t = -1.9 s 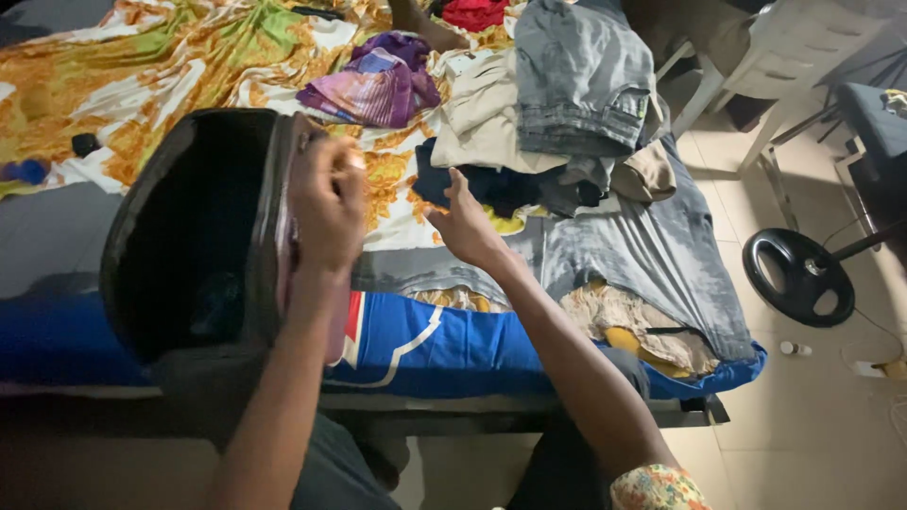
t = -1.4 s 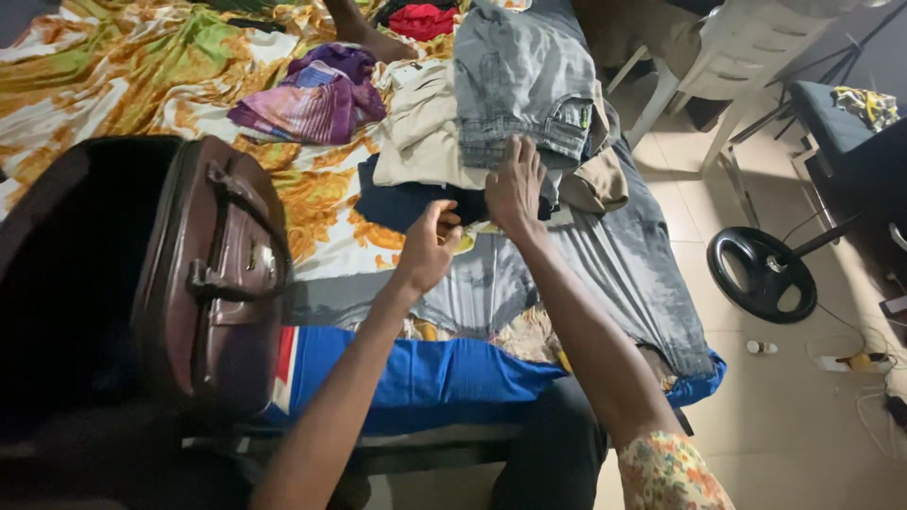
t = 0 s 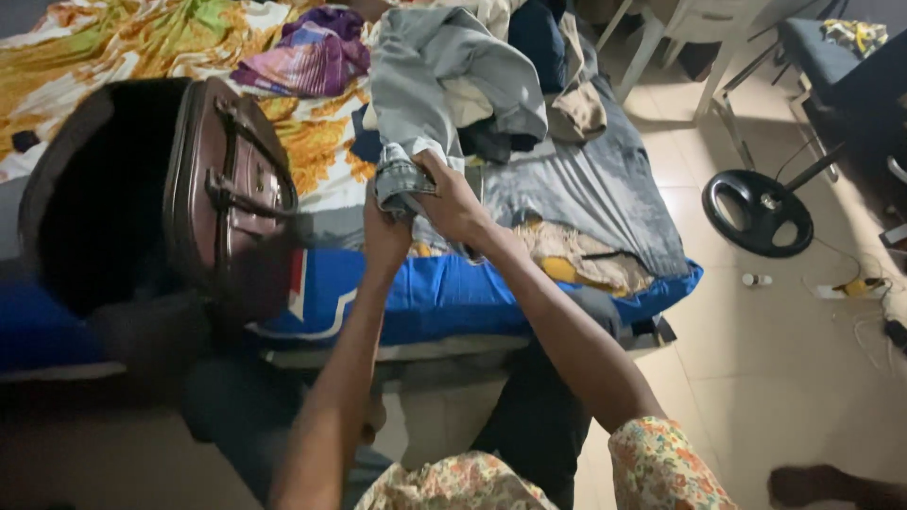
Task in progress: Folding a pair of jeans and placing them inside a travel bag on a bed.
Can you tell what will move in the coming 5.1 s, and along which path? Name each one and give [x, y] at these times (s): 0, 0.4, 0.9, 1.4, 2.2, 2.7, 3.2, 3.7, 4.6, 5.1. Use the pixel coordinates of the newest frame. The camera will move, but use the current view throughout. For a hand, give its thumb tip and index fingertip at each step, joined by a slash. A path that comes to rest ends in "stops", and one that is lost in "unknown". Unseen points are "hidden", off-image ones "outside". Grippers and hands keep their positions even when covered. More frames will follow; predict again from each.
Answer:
light grey jeans: [432, 106] [405, 179] [408, 220] [435, 209] [425, 212] [428, 210] [428, 207] [423, 203] [444, 221] [432, 213]
left hand: [415, 200]/[397, 172] [348, 197]/[337, 168] [259, 201]/[266, 174] [356, 143]/[361, 157] [378, 158]/[387, 167] [423, 186]/[414, 175] [427, 186]/[412, 167] [370, 151]/[372, 153] [427, 203]/[425, 185] [420, 205]/[415, 187]
right hand: [411, 194]/[416, 165] [386, 270]/[400, 194] [526, 242]/[517, 220] [498, 151]/[502, 148] [457, 154]/[481, 140] [435, 177]/[453, 161] [435, 180]/[450, 159] [482, 164]/[495, 137] [445, 187]/[439, 166] [441, 181]/[424, 151]

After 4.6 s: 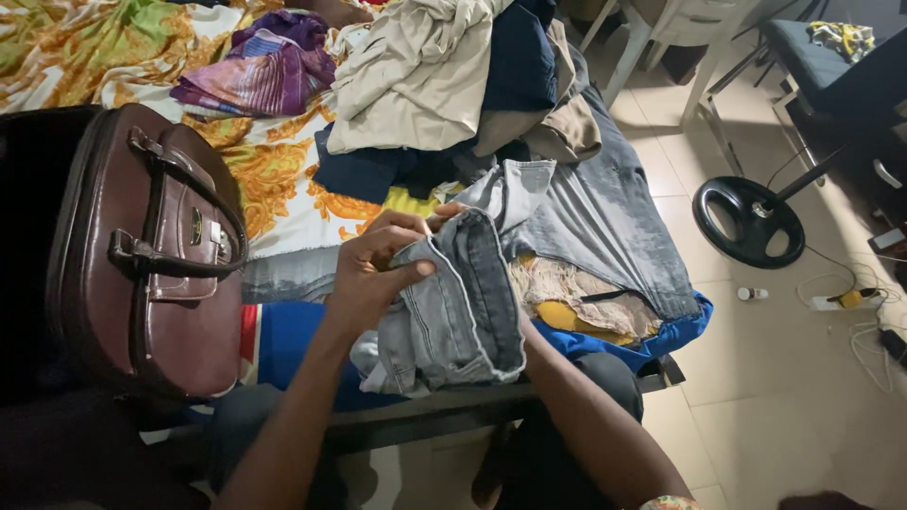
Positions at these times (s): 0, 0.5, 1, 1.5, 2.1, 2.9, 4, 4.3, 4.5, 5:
light grey jeans: [453, 290] [443, 295] [452, 287] [464, 284] [455, 276] [451, 271] [507, 259] [516, 257] [531, 259] [527, 235]
left hand: [433, 272]/[430, 249] [425, 277]/[419, 254] [437, 253]/[426, 232] [477, 275]/[448, 235] [487, 286]/[467, 233] [479, 302]/[469, 265] [431, 275]/[435, 267] [425, 238]/[434, 223] [456, 285]/[441, 243] [378, 228]/[373, 201]
right hand: [451, 244]/[442, 216] [454, 261]/[429, 216] [495, 229]/[483, 224] [491, 254]/[484, 234] [477, 271]/[489, 244] [485, 289]/[489, 246] [610, 208]/[605, 210] [625, 203]/[616, 209] [641, 205]/[626, 208] [673, 200]/[665, 201]

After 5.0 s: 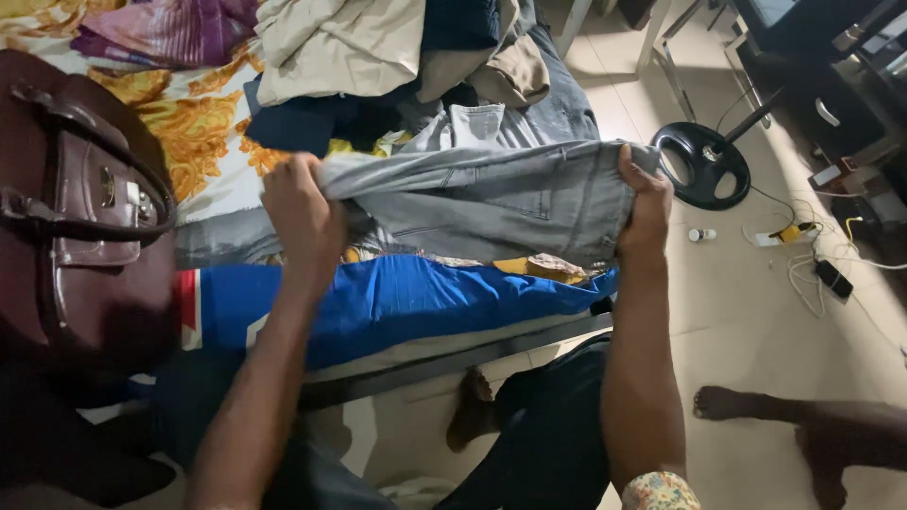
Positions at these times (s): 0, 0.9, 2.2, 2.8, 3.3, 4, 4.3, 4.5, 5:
light grey jeans: [482, 195] [459, 225] [437, 212] [438, 208] [435, 211] [441, 211] [441, 204] [447, 201] [472, 203]
left hand: [326, 195]/[318, 167] [238, 216]/[253, 192] [279, 173]/[268, 155] [441, 224]/[440, 233] [455, 275]/[456, 249] [461, 259]/[441, 183] [470, 286]/[453, 199] [470, 263]/[455, 205] [407, 205]/[411, 190]
right hand: [626, 151]/[619, 153] [626, 171]/[635, 169] [631, 190]/[630, 203] [641, 179]/[636, 187] [651, 189]/[643, 190] [645, 251]/[644, 170] [608, 234]/[614, 174] [624, 206]/[624, 179] [668, 185]/[667, 181]

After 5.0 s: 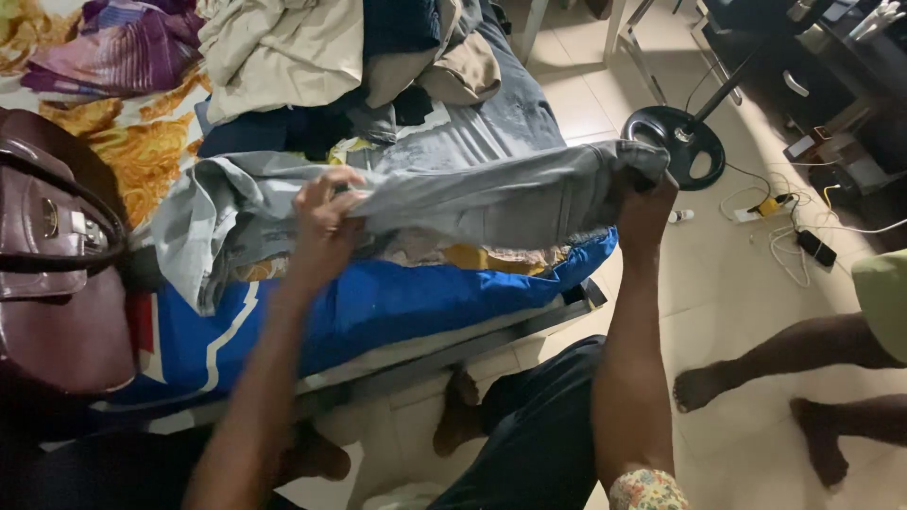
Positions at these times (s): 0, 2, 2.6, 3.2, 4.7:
light grey jeans: [418, 201] [367, 223] stops
left hand: [357, 208]/[359, 193] [431, 197]/[416, 166] [433, 193]/[419, 163] [432, 194]/[418, 162] [443, 175]/[420, 147]
right hand: [621, 171]/[620, 166] [605, 354]/[580, 355] [564, 156]/[565, 161] [548, 192]/[562, 199] [486, 193]/[484, 158]

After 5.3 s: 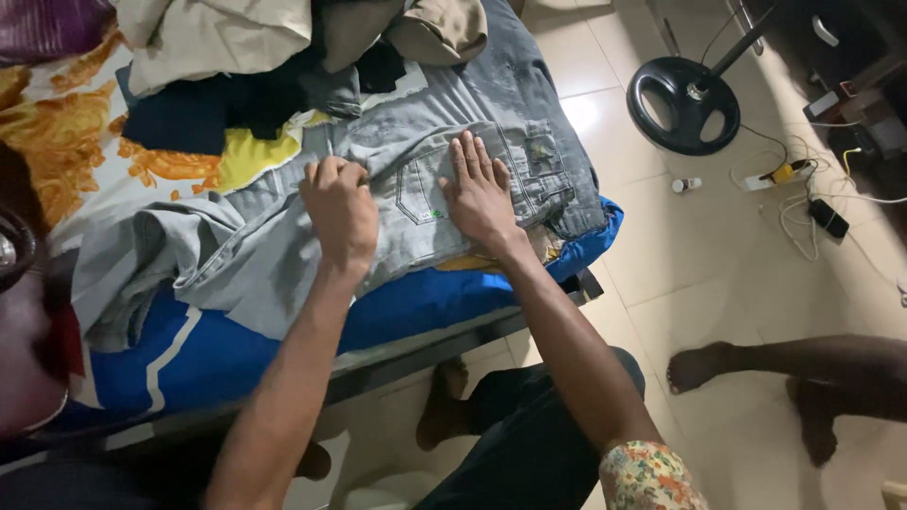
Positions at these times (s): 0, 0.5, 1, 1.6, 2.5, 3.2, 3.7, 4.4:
light grey jeans: [333, 227] [326, 225] [337, 222] [340, 213] [337, 206] stops
left hand: [364, 186]/[363, 176] [375, 195]/[360, 191] [376, 137]/[353, 164] [346, 128]/[339, 122] [377, 138]/[362, 135] [470, 178]/[469, 142] [474, 178]/[473, 140] [477, 177]/[464, 139]
right hand: [444, 182]/[458, 140] [443, 181]/[458, 140] [443, 185]/[458, 143] [448, 183]/[460, 143] [502, 132]/[510, 108] [476, 159]/[497, 122] [479, 157]/[497, 129] [486, 156]/[514, 127]

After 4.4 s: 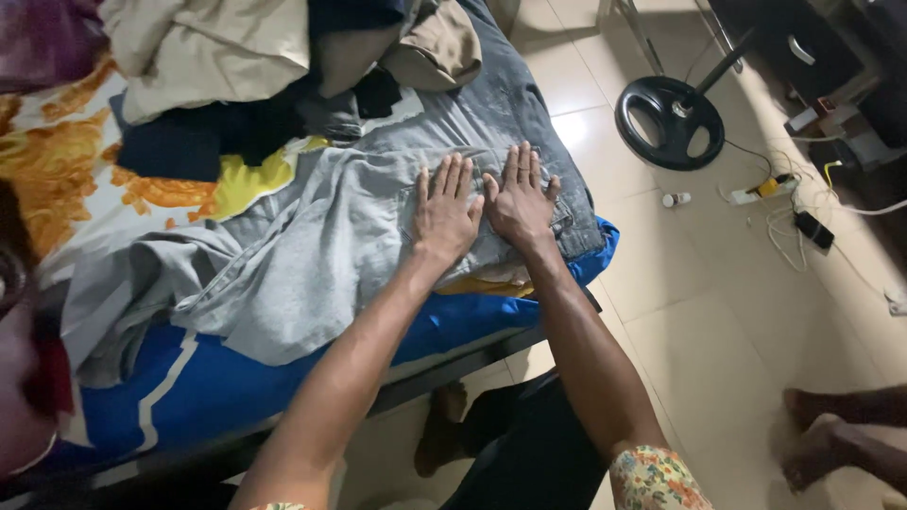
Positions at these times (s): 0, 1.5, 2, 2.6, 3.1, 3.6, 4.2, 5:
light grey jeans: [333, 241] [333, 241] [333, 241] [337, 266] [330, 263] [310, 276] [290, 278] [285, 275]
left hand: [479, 200]/[465, 160] [386, 183]/[356, 147] [372, 260]/[351, 222] [177, 313]/[206, 257] [218, 310]/[221, 276] [209, 314]/[179, 272] [76, 264]/[85, 265] [110, 293]/[105, 288]
right hand: [488, 177]/[516, 147] [439, 198]/[448, 159] [436, 197]/[445, 157] [336, 233]/[324, 206] [211, 342]/[196, 285] [232, 285]/[230, 265] [228, 246]/[212, 225] [128, 325]/[116, 301]

